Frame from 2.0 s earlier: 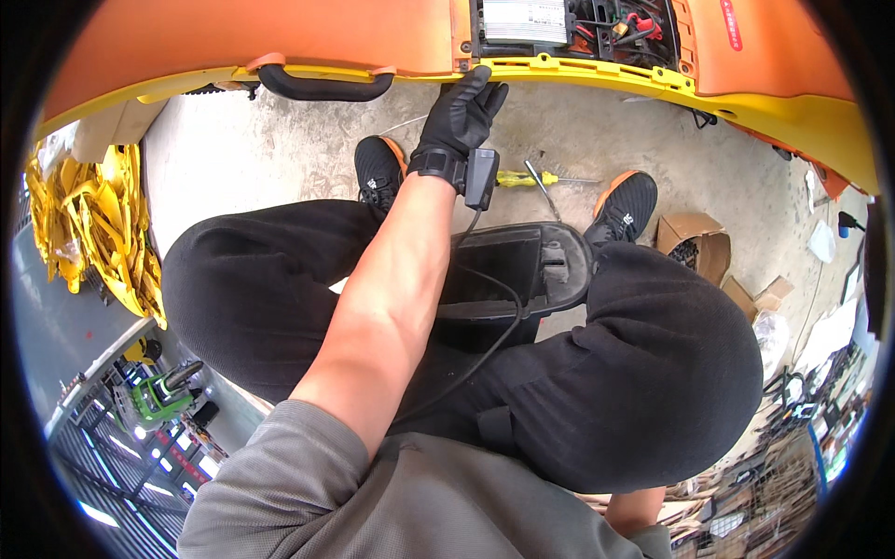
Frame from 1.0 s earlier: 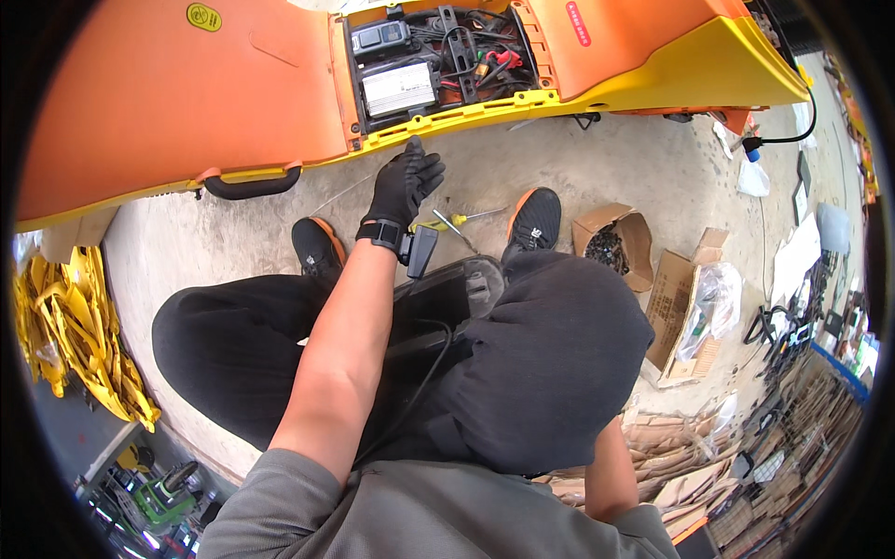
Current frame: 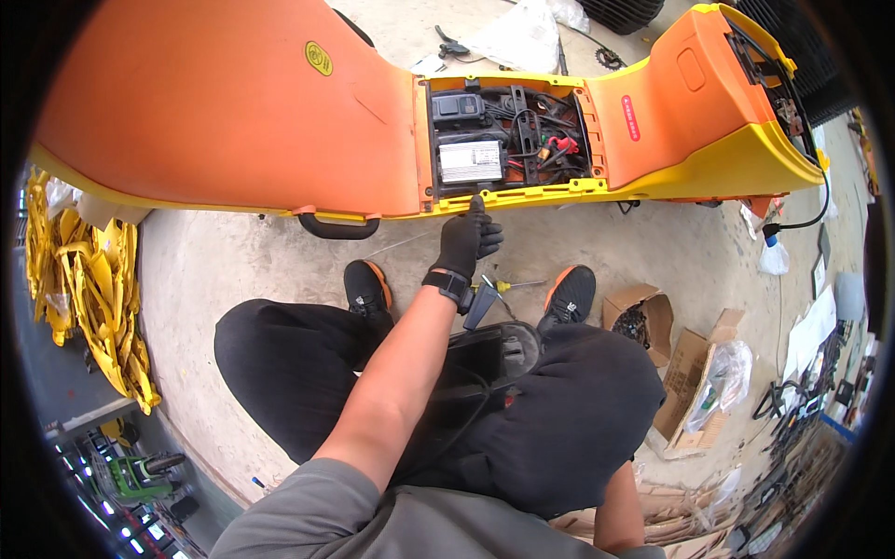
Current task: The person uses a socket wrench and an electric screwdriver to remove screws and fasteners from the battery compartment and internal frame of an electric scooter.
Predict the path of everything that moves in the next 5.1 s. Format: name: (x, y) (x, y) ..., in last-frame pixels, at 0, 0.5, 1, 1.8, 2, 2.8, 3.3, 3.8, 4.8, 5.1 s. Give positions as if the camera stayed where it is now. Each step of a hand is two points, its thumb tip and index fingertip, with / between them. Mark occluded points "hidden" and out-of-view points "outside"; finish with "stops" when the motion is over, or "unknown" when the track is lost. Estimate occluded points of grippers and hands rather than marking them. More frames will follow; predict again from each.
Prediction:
red electric impact screwdriver: hidden hidden hidden (577, 371) (566, 384) (571, 391) (571, 391) (571, 391) (571, 391) hidden
left hand: (479, 194)/(491, 219) (489, 226)/(494, 234) (491, 214)/(483, 188) (504, 273)/(502, 258) (504, 273)/(501, 260) (506, 276)/(502, 268) (521, 279)/(513, 270) (522, 281)/(516, 272) (523, 284)/(519, 275) (547, 280)/(542, 272)
right hand: (590, 407)/(594, 400) (594, 408)/(598, 400) (583, 402)/(587, 389) (561, 391)/(577, 385) (555, 403)/(572, 396) (624, 335)/(626, 337) (622, 335)/(622, 328) (612, 324)/(612, 325) (611, 319)/(612, 315) (623, 324)/(624, 322)

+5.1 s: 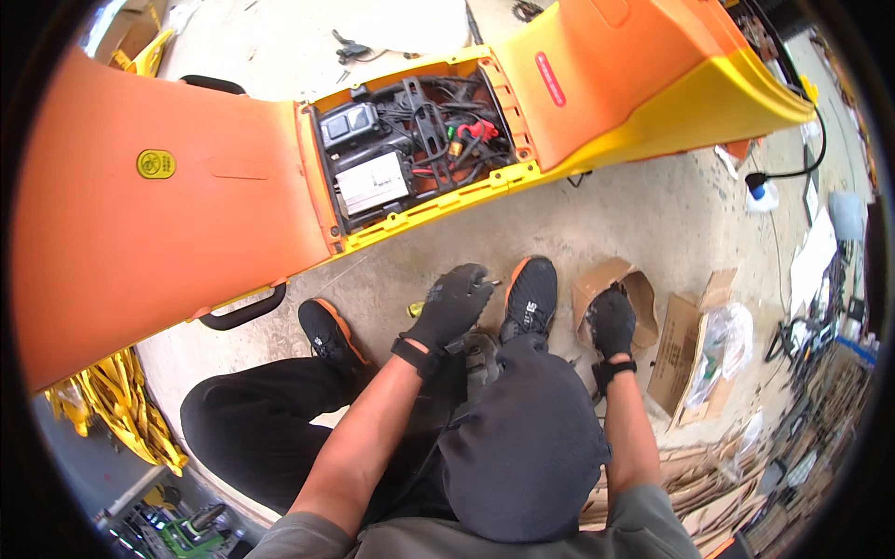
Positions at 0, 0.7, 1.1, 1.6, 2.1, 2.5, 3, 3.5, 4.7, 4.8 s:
red electric impact screwdriver: hidden hidden hidden hidden hidden (623, 341) (639, 255) (622, 258) (625, 273) (627, 277)
small black screw: hidden (553, 276) hidden hidden hidden hidden (482, 221) (485, 220) (497, 233) (497, 235)
left hand: (492, 288)/(488, 278) (543, 286)/(555, 264) (532, 280)/(537, 269) (500, 264)/(504, 267) (489, 253)/(493, 259) (478, 247)/(483, 253) (478, 234)/(481, 226) (486, 228)/(487, 222) (484, 228)/(495, 226) (483, 229)/(495, 229)
right hand: (600, 302)/(602, 299) (570, 273)/(555, 275) (576, 301)/(572, 314) (549, 404)/(552, 395) (558, 407)/(560, 396) (603, 385)/(605, 368) (619, 327)/(611, 269) (610, 333)/(592, 278) (615, 342)/(606, 292) (612, 340)/(610, 290)

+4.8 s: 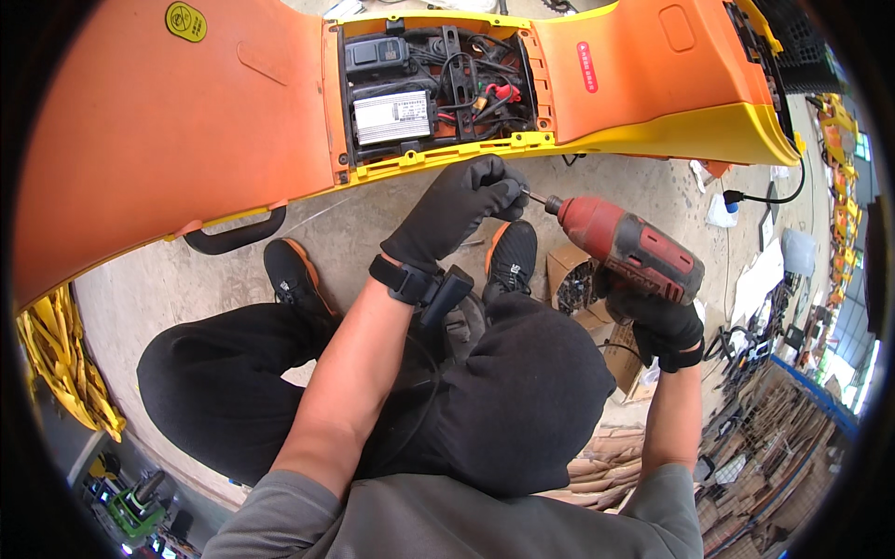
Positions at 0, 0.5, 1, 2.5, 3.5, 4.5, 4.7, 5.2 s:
red electric impact screwdriver: (629, 250) (636, 215) (617, 51) outside outside outside outside (678, 175)
small black screw: (523, 190) (537, 145) (536, 30) (521, 16) (525, 17) hidden hidden hidden
left hand: (514, 182)/(519, 185) (515, 135)/(533, 140) (486, 25)/(549, 31) (509, 107)/(499, 87) (506, 135)/(496, 105) (507, 132)/(497, 103) (507, 132)/(497, 103) (498, 126)/(486, 91)
right hand: (616, 302)/(614, 259) (611, 262)/(608, 228) (601, 91)/(601, 86) (557, 9)/(563, 21) (556, 5)/(562, 18) (557, 7)/(564, 16) outside/(560, 6) (663, 225)/(663, 193)

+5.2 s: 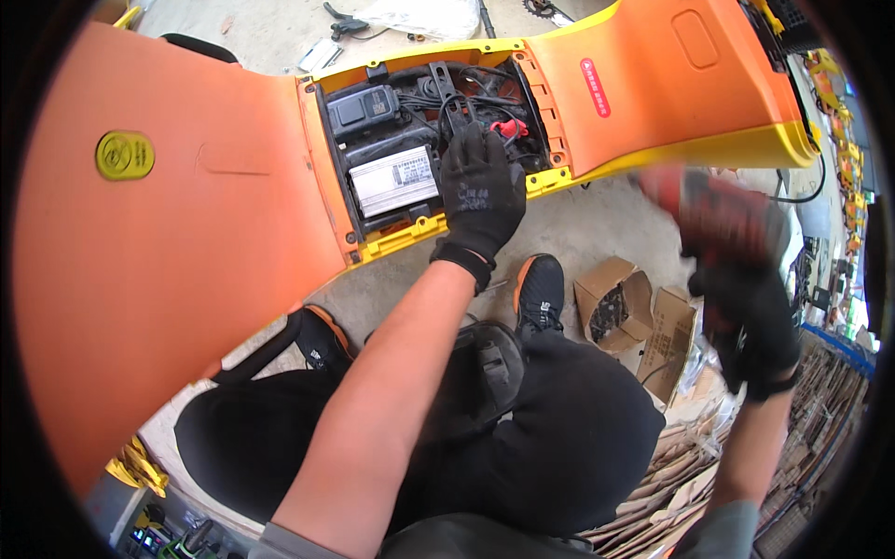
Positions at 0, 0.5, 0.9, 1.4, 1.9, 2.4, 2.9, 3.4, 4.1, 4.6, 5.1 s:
left hand: (517, 169)/(499, 132) (493, 229)/(494, 186) (470, 228)/(469, 185) (492, 275)/(486, 242) (473, 272)/(469, 198) unknown
right hand: (703, 277)/(700, 236) (606, 430)/(614, 432) (571, 410)/(573, 416) (591, 410)/(592, 416) (798, 196)/(787, 197) (631, 186)/(633, 175) (652, 220)/(659, 187) (604, 156)/(607, 139) (745, 115)/(782, 100) (756, 111)/(784, 103) (738, 84)/(765, 88)

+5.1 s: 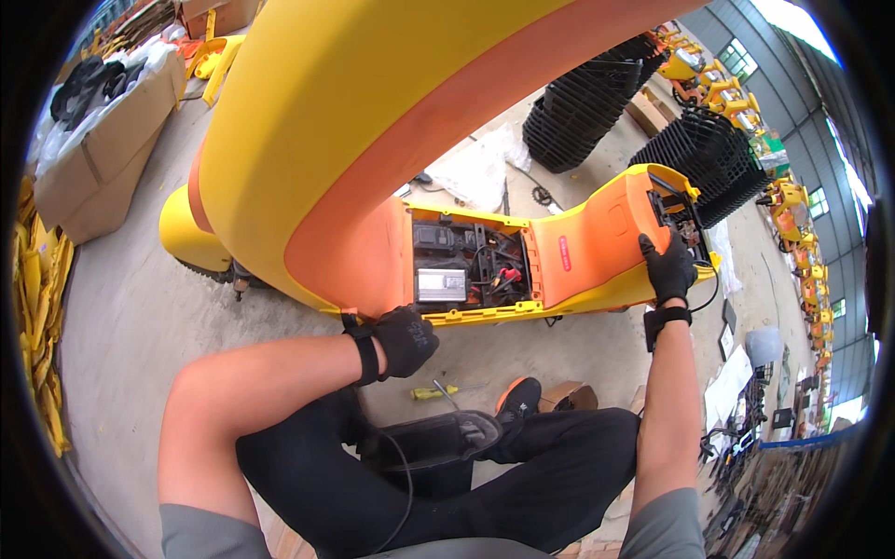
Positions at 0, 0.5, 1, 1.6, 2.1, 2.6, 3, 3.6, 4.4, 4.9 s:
left hand: (413, 355)/(413, 348) (417, 332)/(418, 316) (444, 363)/(445, 355) (450, 385)/(447, 381) (433, 376)/(443, 364) stops
right hand: (645, 238)/(667, 236) (551, 266)/(559, 251) (504, 319)/(503, 303) (498, 321)/(498, 306) (493, 318)/(493, 303) stops

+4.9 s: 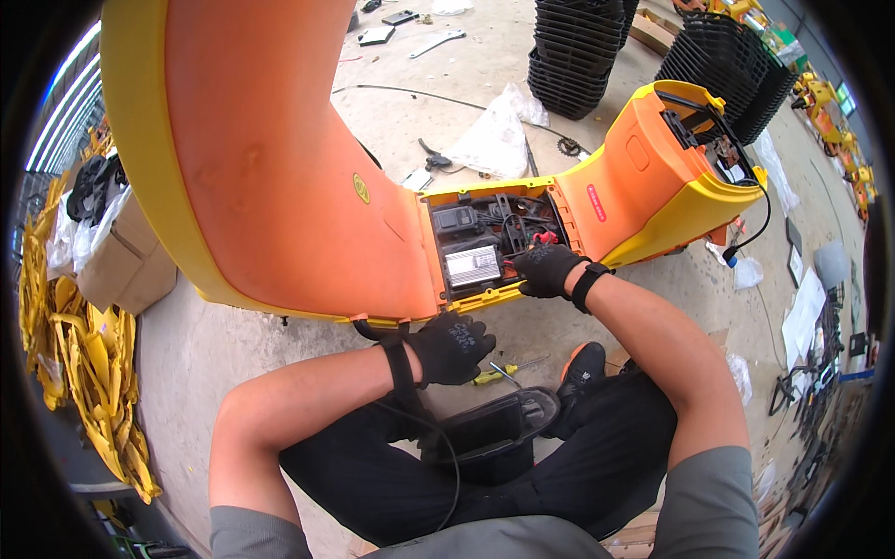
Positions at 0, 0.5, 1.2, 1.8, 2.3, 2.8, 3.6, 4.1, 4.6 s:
right hand: (529, 285)/(525, 274) (529, 286)/(528, 275) (534, 280)/(529, 276) (513, 347)/(508, 332) (518, 333)/(515, 320) (522, 319)/(523, 309) (599, 237)/(597, 236) (590, 236)/(586, 236) (590, 238)/(586, 237)

